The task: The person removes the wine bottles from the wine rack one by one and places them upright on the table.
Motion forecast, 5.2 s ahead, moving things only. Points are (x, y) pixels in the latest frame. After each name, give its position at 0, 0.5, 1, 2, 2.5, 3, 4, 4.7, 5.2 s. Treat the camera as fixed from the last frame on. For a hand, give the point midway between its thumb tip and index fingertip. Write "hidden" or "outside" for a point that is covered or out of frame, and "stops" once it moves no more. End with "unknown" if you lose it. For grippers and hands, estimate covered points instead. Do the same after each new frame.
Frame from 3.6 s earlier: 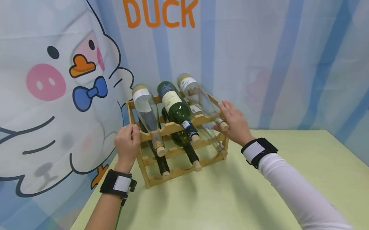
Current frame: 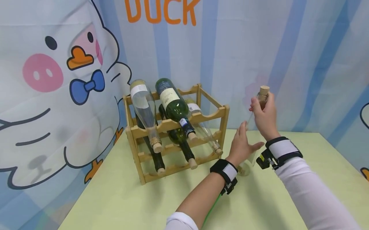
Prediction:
clear wine bottle with white label: (251, 131) (250, 132) (248, 140) (248, 138) (261, 99) stops
green wine bottle with cream label and blue neck: (175, 106) (175, 106) (175, 106) (175, 106) (175, 106) (175, 106) (176, 107) (189, 122) (218, 123)
left hand: (249, 130) (245, 132) (214, 149) (141, 122) (139, 124) (139, 125) (139, 125) (137, 119) (197, 123)
right hand: (250, 97) (249, 99) (249, 102) (248, 103) (258, 99) (196, 120) (180, 120) (196, 137) (235, 130)

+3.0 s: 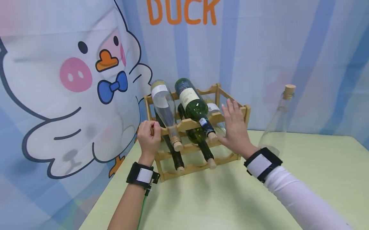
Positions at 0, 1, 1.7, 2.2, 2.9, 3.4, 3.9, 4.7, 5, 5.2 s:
green wine bottle with cream label and blue neck: (194, 106) (195, 107) (210, 121) (241, 123) (272, 151) (268, 155) (266, 152) (268, 142) stops
left hand: (159, 124) (159, 124) (158, 118) (218, 123) (263, 156) (261, 158) (259, 155) (261, 146) stops
right hand: (215, 120) (199, 120) (217, 137) (260, 130) (270, 115) (267, 123) (266, 118) (266, 111) stops

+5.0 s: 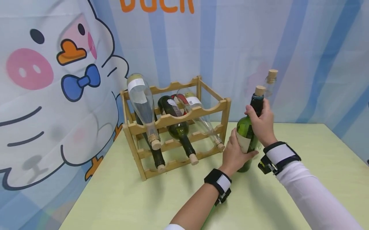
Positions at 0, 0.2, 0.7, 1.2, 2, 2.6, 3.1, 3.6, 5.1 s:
clear wine bottle with white and gold label: (142, 106) (142, 106) (142, 106) (142, 106) (142, 106) (142, 106) (142, 106) (142, 108) (174, 144)
left hand: (241, 137) (240, 139) (244, 164) (149, 130) (137, 117) (136, 119) (136, 119) (135, 119) (179, 123)

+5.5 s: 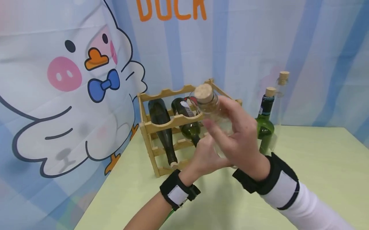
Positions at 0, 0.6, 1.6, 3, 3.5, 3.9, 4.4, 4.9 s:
clear wine bottle with white and gold label: (216, 125) (249, 149) (257, 141) (256, 141) (254, 142) (254, 142) (255, 138) (255, 138)
right hand: (207, 110) (243, 109) (256, 105) (257, 107) (257, 107) (257, 108) (248, 112) (171, 152)

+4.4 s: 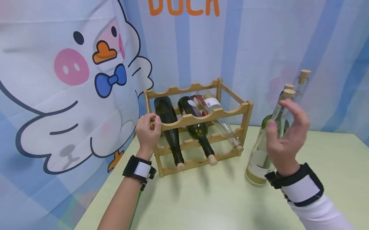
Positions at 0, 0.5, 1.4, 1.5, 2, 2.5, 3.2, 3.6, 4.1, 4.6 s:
tall dark olive wine bottle: (170, 130) (170, 130) (171, 134) (172, 137) (174, 142) (176, 161) (202, 166) (252, 159) (291, 163) (300, 163)
left hand: (159, 117) (159, 118) (159, 118) (159, 118) (162, 140) (173, 150) (203, 158) (248, 156) (284, 159) (294, 157)
right hand: (263, 114) (177, 152) (176, 161) (177, 162) (176, 169) (175, 194) (195, 158) (241, 129) (284, 129) (298, 128)

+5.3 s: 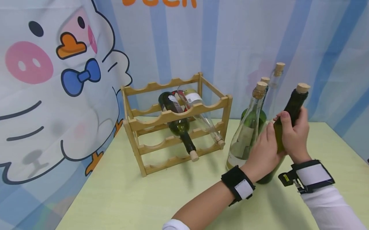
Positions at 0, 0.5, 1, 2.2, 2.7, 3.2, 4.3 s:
tall dark olive wine bottle: (280, 137) (278, 139) (274, 142) stops
dark green wine bottle with black neck: (178, 125) (178, 125) (178, 125) (178, 125) (178, 125) (177, 125) (186, 138)
left hand: (271, 134) (268, 136) (167, 116) (143, 116) (144, 116) (143, 116) (151, 124)

